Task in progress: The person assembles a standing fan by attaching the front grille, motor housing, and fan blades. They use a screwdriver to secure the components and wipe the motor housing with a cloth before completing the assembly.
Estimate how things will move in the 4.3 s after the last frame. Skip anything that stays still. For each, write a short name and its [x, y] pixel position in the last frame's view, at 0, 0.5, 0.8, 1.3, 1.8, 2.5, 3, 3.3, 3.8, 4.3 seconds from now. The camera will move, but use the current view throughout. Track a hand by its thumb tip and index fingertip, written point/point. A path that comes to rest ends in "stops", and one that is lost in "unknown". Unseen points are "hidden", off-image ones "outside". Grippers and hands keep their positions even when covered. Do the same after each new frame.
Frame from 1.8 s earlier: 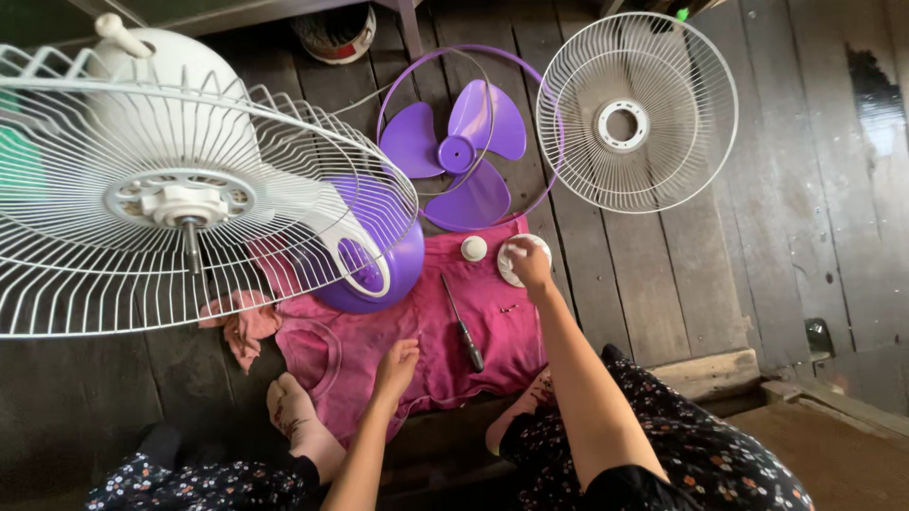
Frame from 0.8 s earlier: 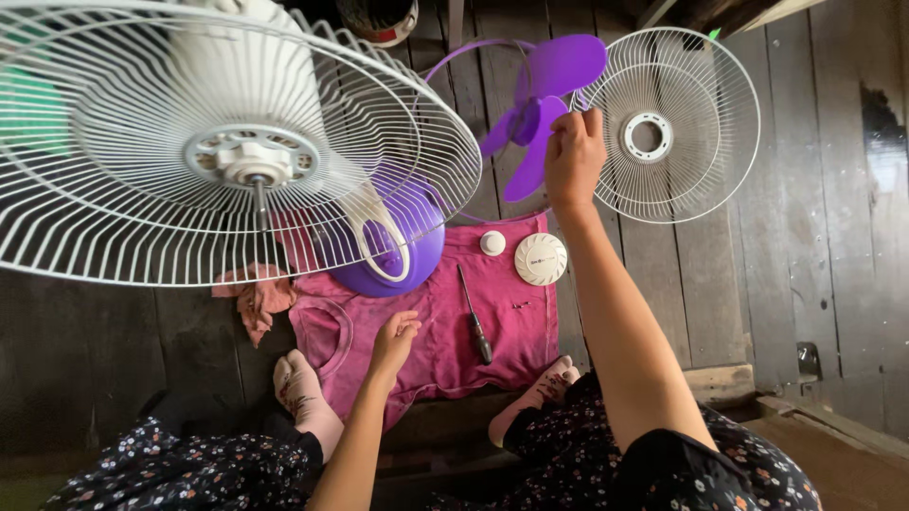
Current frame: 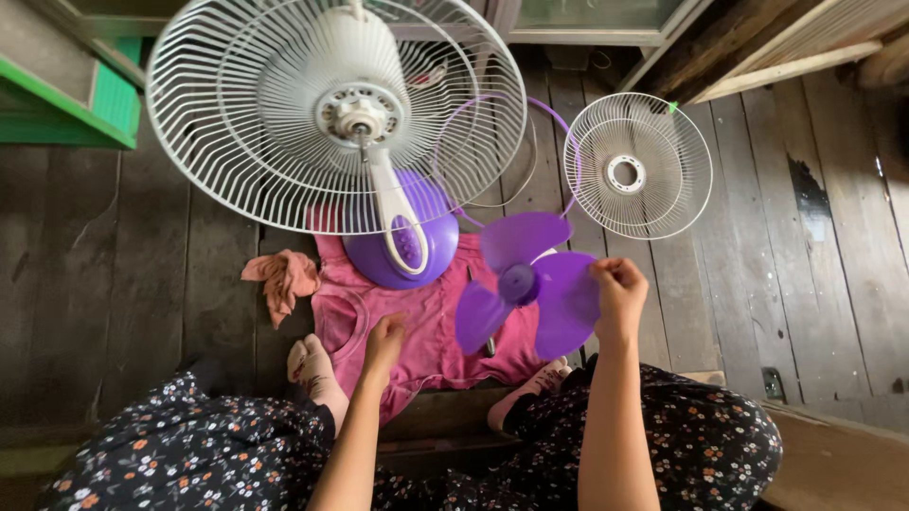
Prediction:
purple three-blade fan propeller: [518, 284] [435, 315] [418, 316] [402, 312] [392, 295] [417, 322] [407, 327] [394, 332] [418, 355] [434, 341]
small salmon-pink rag: [283, 281] [283, 281] [283, 281] [279, 283] [394, 328] [459, 345] [501, 340] [508, 331] [467, 344] [468, 323]
left hand: [402, 327]/[404, 316] [370, 329]/[371, 322] [353, 321]/[352, 315] [301, 301]/[298, 285] [368, 307]/[380, 303] [413, 322]/[395, 307] [403, 316]/[394, 289] [383, 324]/[371, 327] [417, 349]/[403, 335] [434, 365]/[437, 352]
right hand: [594, 268]/[596, 267] [513, 298]/[516, 296] [478, 302]/[478, 294] [468, 314]/[474, 298] [412, 292]/[400, 289] [470, 315]/[451, 310] [511, 317]/[478, 300] [526, 313]/[497, 290] [465, 346]/[476, 316] [455, 361]/[454, 342]

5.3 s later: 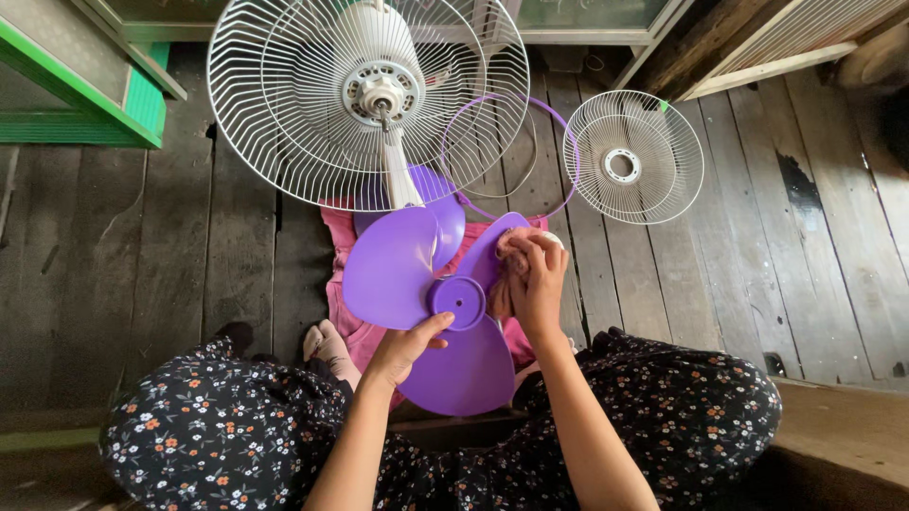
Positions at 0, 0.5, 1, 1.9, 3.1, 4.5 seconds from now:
purple three-blade fan propeller: [457, 302] [453, 300] [451, 305] [444, 295] [450, 330] [474, 319]
small salmon-pink rag: [514, 261] [482, 262] [488, 268] [519, 280] [467, 317] [503, 234]
left hand: [449, 317]/[448, 307] [447, 314]/[444, 294] [443, 318]/[443, 306] [435, 307]/[432, 295] [448, 343]/[441, 308] [474, 341]/[459, 302]
right hand: [512, 268]/[514, 244] [484, 267]/[479, 250] [493, 265]/[482, 248] [525, 281]/[524, 266] [441, 349]/[435, 346] [502, 215]/[495, 199]

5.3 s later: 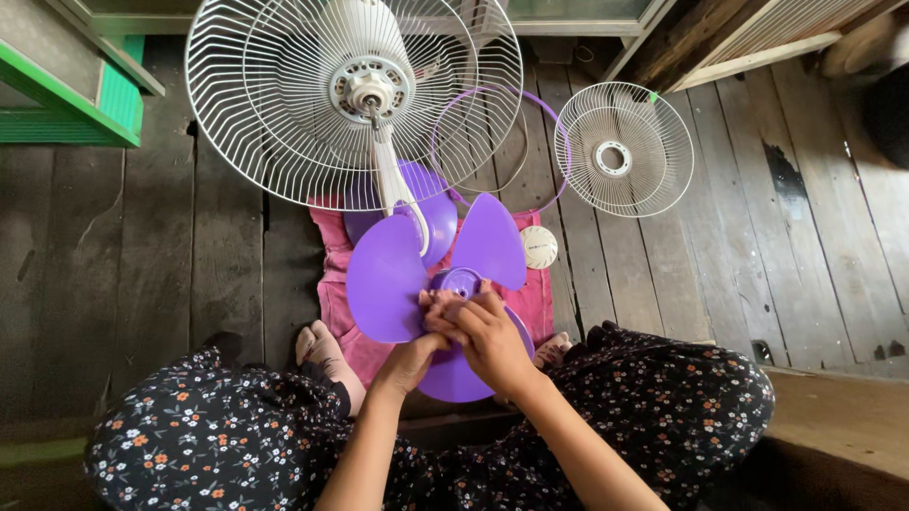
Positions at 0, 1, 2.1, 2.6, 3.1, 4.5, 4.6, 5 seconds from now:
purple three-blade fan propeller: [456, 292] [400, 269] [403, 271] [461, 250] [448, 253] [460, 307] [465, 311] [478, 329]
small salmon-pink rag: [449, 308] [480, 281] [500, 263] [542, 285] [441, 326] [517, 246] [516, 245] [539, 229]
left hand: [444, 338]/[452, 305] [419, 306]/[429, 297] [413, 304]/[422, 303] [450, 314]/[460, 326] [417, 284]/[435, 294] [455, 328]/[463, 298] [461, 332]/[463, 304] [473, 351]/[473, 310]
right hand: [451, 330]/[440, 320] [480, 284]/[481, 272] [514, 261]/[516, 244] [516, 289]/[521, 278] [436, 336]/[435, 313] [512, 259]/[514, 240] [513, 258]/[511, 242] [539, 195]/[530, 196]

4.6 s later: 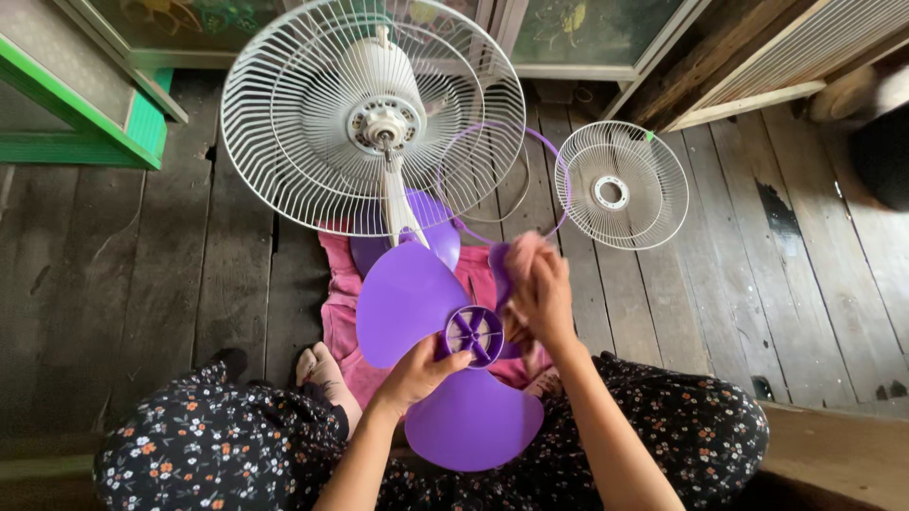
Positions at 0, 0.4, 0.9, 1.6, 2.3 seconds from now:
purple three-blade fan propeller: [472, 335] [484, 354] [465, 350] stops
small salmon-pink rag: [523, 273] [545, 258] [438, 306] [466, 275] [495, 278]
left hand: [467, 356]/[469, 328] [479, 375]/[479, 334] [466, 365]/[468, 335] stops
right hand: [520, 285]/[518, 269] [546, 226]/[537, 226] [449, 347]/[437, 319] [468, 296]/[466, 287] [495, 302]/[495, 288]

